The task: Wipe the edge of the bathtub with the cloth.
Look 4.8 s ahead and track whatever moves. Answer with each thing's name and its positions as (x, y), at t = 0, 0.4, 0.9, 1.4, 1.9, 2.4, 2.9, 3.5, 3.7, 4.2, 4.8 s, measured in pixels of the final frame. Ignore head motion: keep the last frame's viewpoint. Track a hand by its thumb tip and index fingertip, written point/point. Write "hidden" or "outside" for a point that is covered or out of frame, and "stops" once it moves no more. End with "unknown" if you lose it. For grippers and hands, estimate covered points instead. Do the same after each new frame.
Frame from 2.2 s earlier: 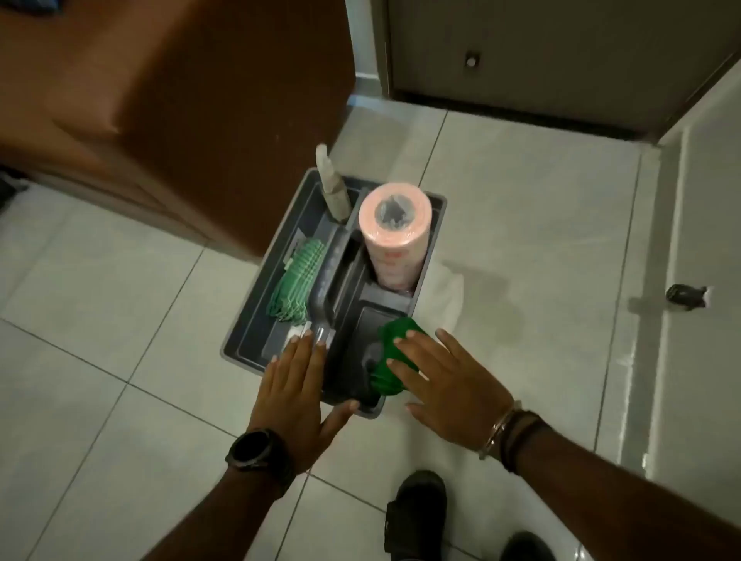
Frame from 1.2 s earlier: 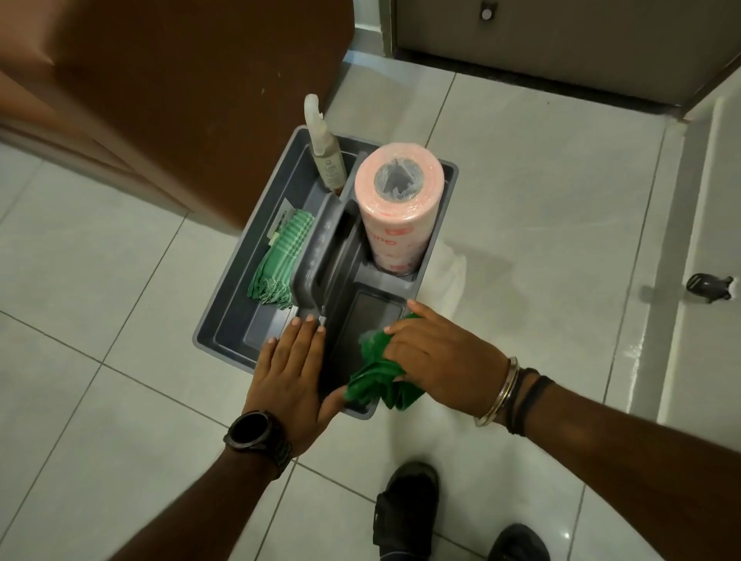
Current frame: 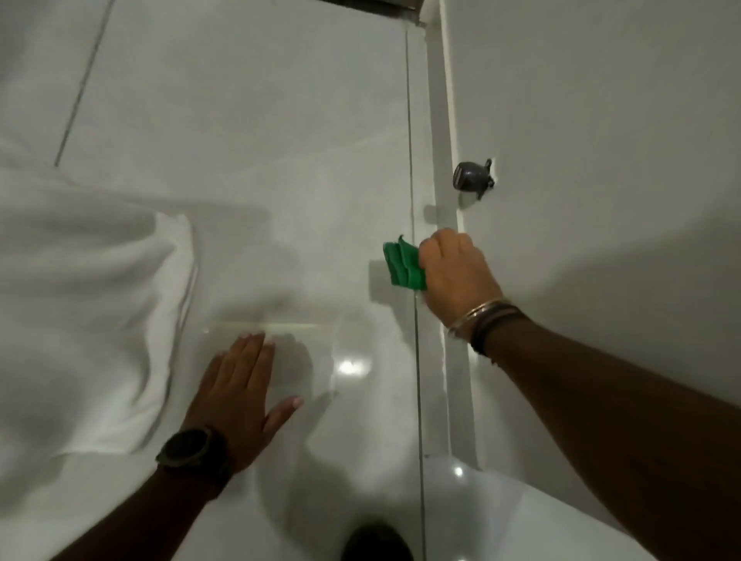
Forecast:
plain green cloth: (412, 265) (414, 267) (411, 268) (414, 331) (412, 344) (409, 231) (414, 340) (415, 437) (412, 399) (410, 261) (412, 298)
left hand: (298, 394)/(266, 351) (320, 368)/(286, 319) (319, 366)/(285, 312) (313, 365)/(269, 314) stops
right hand: (432, 275)/(427, 262) (414, 279)/(413, 246) (416, 284)/(416, 247) (421, 359)/(420, 317) (413, 372)/(426, 325) (408, 252)/(416, 226) (420, 369)/(424, 324) (424, 463)/(428, 416) (426, 420)/(422, 378) (417, 282)/(418, 252) (420, 317)/(423, 278)

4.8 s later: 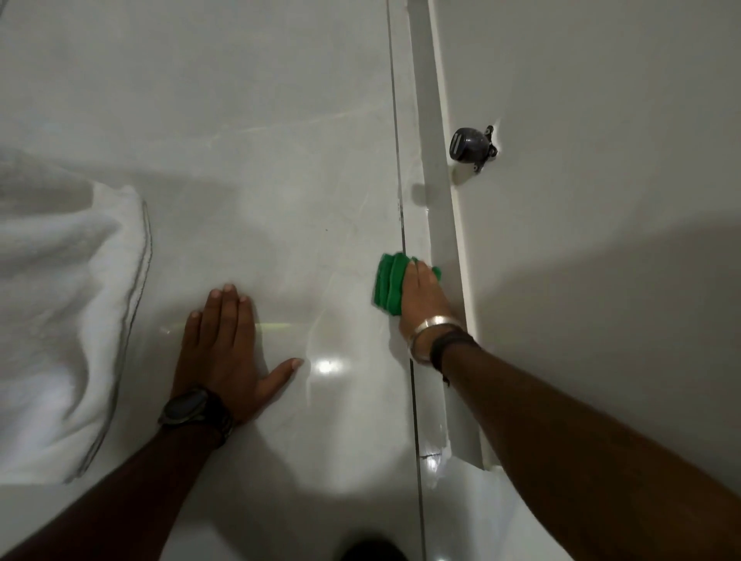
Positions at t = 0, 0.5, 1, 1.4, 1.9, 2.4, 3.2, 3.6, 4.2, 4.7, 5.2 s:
plain green cloth: (403, 283) (412, 440) (433, 502) (475, 504) (424, 498) (398, 374) (404, 304) (413, 454) (401, 263) (396, 208) (399, 228)
right hand: (412, 304)/(415, 261) (428, 465)/(419, 409) (427, 496)/(441, 469) (447, 499)/(470, 464) (416, 502)/(423, 478) (394, 405)/(398, 351) (394, 337)/(406, 287) (413, 488)/(413, 426) (388, 287)/(406, 247) (382, 233)/(399, 198) (388, 250)/(403, 217)

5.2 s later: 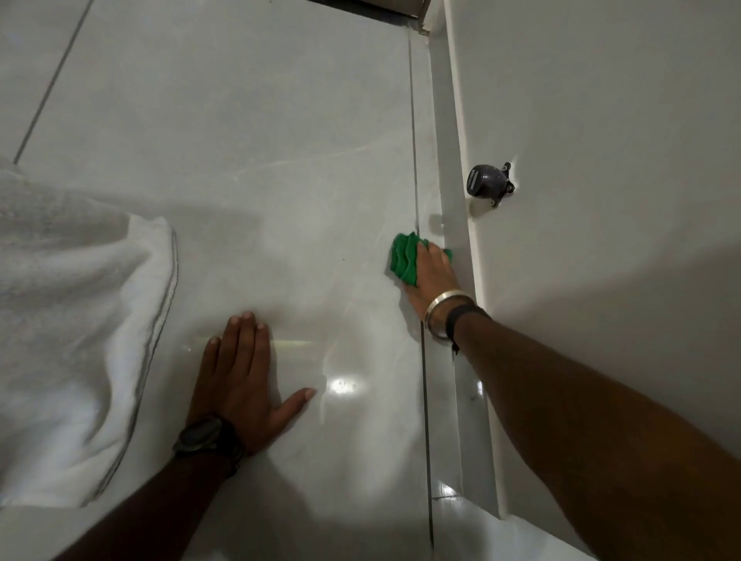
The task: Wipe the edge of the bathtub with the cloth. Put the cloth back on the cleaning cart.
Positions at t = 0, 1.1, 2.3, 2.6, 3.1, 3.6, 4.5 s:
plain green cloth: (416, 258) (417, 278) (422, 405) (418, 433) hidden hidden hidden
left hand: (306, 392)/(259, 330) (305, 392)/(257, 330) (297, 448)/(253, 375) (272, 492)/(210, 391) unknown
right hand: (404, 280)/(420, 247) (408, 302)/(423, 265) (420, 454)/(424, 398) (450, 480)/(414, 411) unknown

